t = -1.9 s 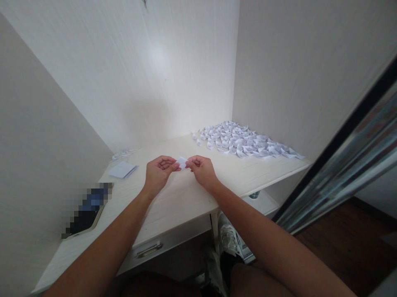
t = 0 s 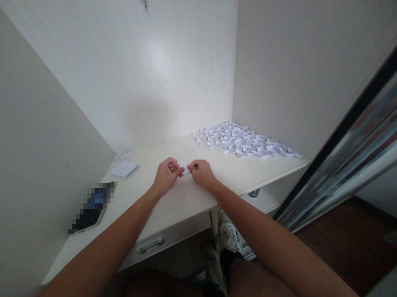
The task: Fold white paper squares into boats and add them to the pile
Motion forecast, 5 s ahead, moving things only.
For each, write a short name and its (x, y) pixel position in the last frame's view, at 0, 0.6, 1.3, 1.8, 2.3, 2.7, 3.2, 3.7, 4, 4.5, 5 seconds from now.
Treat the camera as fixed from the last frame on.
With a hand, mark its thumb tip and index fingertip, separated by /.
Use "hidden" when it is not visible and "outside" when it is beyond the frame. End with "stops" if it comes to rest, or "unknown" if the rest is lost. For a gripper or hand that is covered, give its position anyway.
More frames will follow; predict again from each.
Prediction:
left hand: (188, 167)/(177, 166) (187, 171)/(185, 165) (185, 169)/(186, 160) (186, 167)/(186, 163) (185, 165)/(186, 164) (185, 166)/(186, 163) (184, 164)/(186, 163) stops
right hand: (189, 166)/(189, 171) (190, 163)/(188, 163) (187, 166)/(185, 163) (185, 165)/(185, 163) stops

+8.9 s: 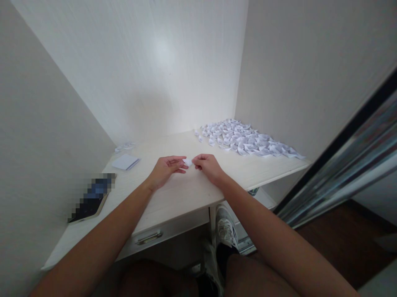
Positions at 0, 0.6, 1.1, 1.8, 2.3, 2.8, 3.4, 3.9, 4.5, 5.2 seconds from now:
white folded paper boat: (188, 162) (187, 160) (186, 159) (187, 160) (187, 163) (185, 167) (186, 170) (186, 170) (187, 169) (188, 166)
left hand: (185, 163)/(186, 158) (183, 159)/(183, 156) (183, 157)/(184, 155) (183, 159)/(184, 156) (184, 164)/(184, 158) (183, 170)/(183, 164) (188, 168)/(185, 165) (188, 168)/(184, 165) (189, 167)/(186, 166) (187, 168)/(184, 176)
right hand: (191, 160)/(193, 164) (189, 164)/(188, 161) (189, 159)/(188, 159) (189, 160)/(191, 158) (188, 163)/(190, 161) (186, 168)/(187, 167) (186, 167)/(187, 169) (189, 167)/(187, 170) (190, 168)/(188, 171) (191, 165)/(191, 171)

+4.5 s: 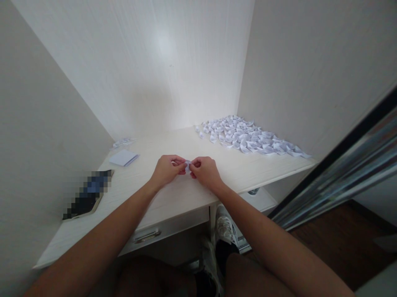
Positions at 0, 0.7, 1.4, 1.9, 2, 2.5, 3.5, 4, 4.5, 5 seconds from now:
left hand: (190, 164)/(187, 163) (188, 165)/(185, 173) (191, 169)/(190, 166) (191, 170)/(191, 170) (191, 169)/(191, 170) (191, 167)/(189, 165) (190, 165)/(189, 166) (192, 164)/(190, 161) (191, 162)/(192, 164) (193, 163)/(192, 164)
right hand: (191, 165)/(189, 169) (191, 163)/(191, 168) (195, 165)/(192, 162) (194, 166)/(191, 166) (195, 170)/(192, 170) (195, 163)/(191, 167) (195, 162)/(195, 165) stops

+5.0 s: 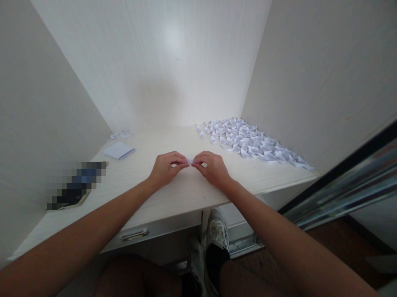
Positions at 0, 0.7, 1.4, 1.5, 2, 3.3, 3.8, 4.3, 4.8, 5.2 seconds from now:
white folded paper boat: (190, 163) (184, 150) (187, 136) (186, 135) (188, 134) hidden hidden hidden hidden hidden
white paper sheet: (118, 150) (118, 150) (118, 150) (118, 150) (118, 150) (118, 150) (118, 150) (122, 150) (136, 144) (151, 137)
left hand: (190, 163)/(189, 165) (185, 152)/(183, 153) (190, 137)/(187, 134) (189, 138)/(185, 131) (191, 135)/(189, 134) (185, 140)/(186, 141) (120, 141)/(117, 136) (130, 153)/(125, 150) unknown
right hand: (193, 164)/(193, 166) (198, 164)/(195, 157) (198, 165)/(195, 161) (198, 164)/(196, 161) (197, 166)/(195, 164) (201, 162)/(198, 163) (202, 160)/(198, 162) (202, 160)/(199, 162) (203, 160)/(200, 162) (194, 157)/(194, 154)

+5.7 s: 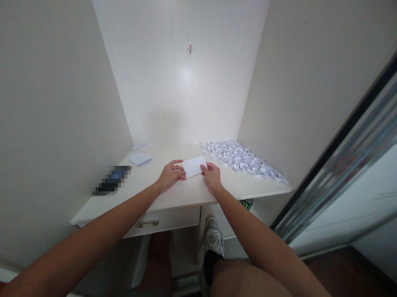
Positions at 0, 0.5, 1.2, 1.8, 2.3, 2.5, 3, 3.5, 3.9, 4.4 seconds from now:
white paper sheet: (194, 166) (192, 172) (184, 158) (185, 159) (185, 159) (185, 159) (185, 160) (186, 160) (186, 160) (184, 166)
left hand: (187, 173)/(183, 160) (192, 179)/(193, 168) (184, 160)/(181, 162) (184, 158)/(182, 156) (184, 159)/(182, 157) (184, 158)/(181, 157) (184, 159)/(182, 158) (184, 159)/(182, 158) (184, 159)/(182, 158) (186, 162)/(185, 162)
right hand: (201, 165)/(200, 165) (196, 166)/(201, 162) (188, 159)/(189, 159) (188, 157)/(191, 153) (189, 157)/(188, 155) (188, 157)/(189, 156) (189, 158)/(189, 156) (189, 158)/(189, 156) (189, 158)/(189, 157) (186, 160)/(187, 162)

